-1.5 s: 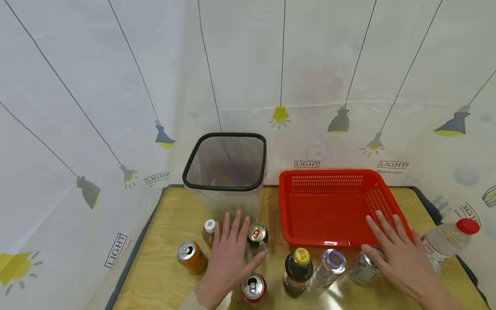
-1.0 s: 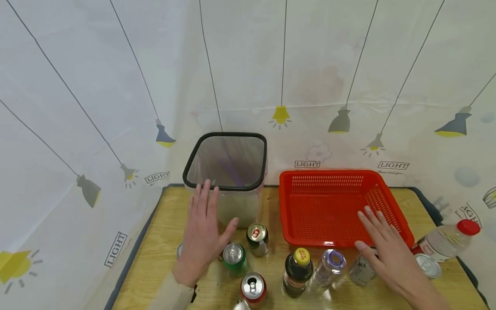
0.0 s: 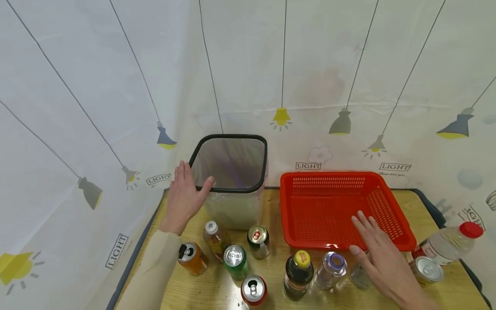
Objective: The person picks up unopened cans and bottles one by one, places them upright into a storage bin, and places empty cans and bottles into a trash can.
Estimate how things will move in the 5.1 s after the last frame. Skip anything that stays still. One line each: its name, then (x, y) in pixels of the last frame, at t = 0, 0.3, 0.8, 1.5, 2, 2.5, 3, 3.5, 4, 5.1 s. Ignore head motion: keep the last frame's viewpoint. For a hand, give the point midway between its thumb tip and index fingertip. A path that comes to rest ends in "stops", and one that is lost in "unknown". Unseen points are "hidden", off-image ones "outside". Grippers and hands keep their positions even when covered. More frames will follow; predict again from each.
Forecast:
clear plastic bottle with purple neck: (330, 271) (330, 271) (330, 271) (332, 269) (353, 250) (341, 192) (265, 147) (239, 164) (243, 168) hidden
right hand: (345, 227) (338, 232) (323, 248) (325, 255) (348, 237) (338, 180) (263, 138) (235, 159) (239, 167) (258, 170)

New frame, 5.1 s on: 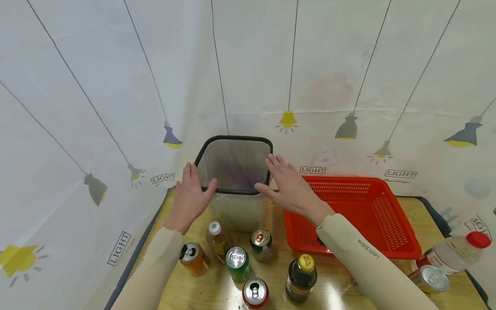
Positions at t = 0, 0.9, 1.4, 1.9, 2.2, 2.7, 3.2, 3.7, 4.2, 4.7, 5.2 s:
orange soda can: (194, 259) (194, 259) (194, 259) (194, 259) (195, 258) (194, 256) (176, 233) (172, 195) (189, 167) (217, 158) (222, 164)
left hand: (208, 170) (179, 182) (184, 220) (195, 241) (201, 244) (201, 246) (182, 224) (177, 188) (194, 159) (222, 153) (226, 158)

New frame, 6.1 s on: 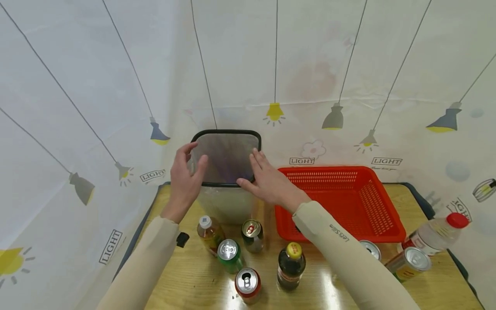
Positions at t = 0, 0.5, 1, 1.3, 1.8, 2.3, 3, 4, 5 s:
red soda can: (248, 285) (248, 285) (248, 285) (248, 285) (248, 285) (248, 284) (252, 280) (219, 190) (210, 158)
left hand: (204, 150) (208, 185) (238, 237) (251, 255) (258, 270) (258, 272) (262, 272) (227, 181) (217, 146)

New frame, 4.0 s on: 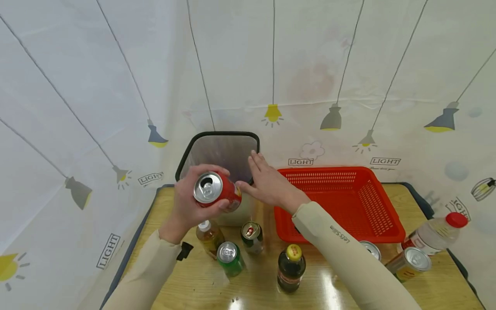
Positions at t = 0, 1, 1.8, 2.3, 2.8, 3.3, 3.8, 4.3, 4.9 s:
red soda can: (218, 192) (208, 160) (217, 180) stops
left hand: (226, 183) (216, 147) (215, 145) (216, 153) (245, 181) (281, 214) (284, 218) stops
right hand: (244, 171) (245, 171) (245, 170) (268, 157) (299, 166) (322, 180) (318, 198) (312, 217) (284, 257)

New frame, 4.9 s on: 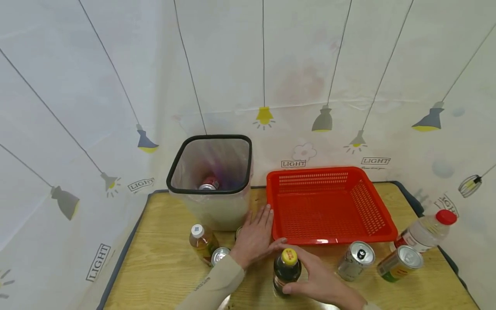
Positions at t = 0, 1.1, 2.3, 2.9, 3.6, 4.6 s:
cola bottle with yellow cap: (287, 272) (296, 265) (353, 190) (352, 169) (345, 168) (346, 181)
right hand: (279, 260) (283, 253) (340, 175) (345, 153) (340, 152) (342, 164)

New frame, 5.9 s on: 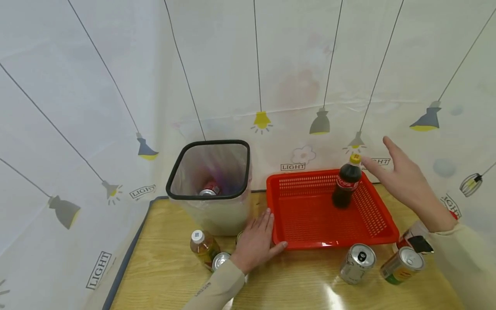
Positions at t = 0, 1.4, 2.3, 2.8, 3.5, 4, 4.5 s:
water bottle with red cap: (416, 236) (416, 236) (420, 231) (421, 231) (429, 232) (442, 210) (411, 196)
right hand: (369, 148) (458, 193) (426, 212) (419, 217) (424, 214) (433, 190) (401, 177)

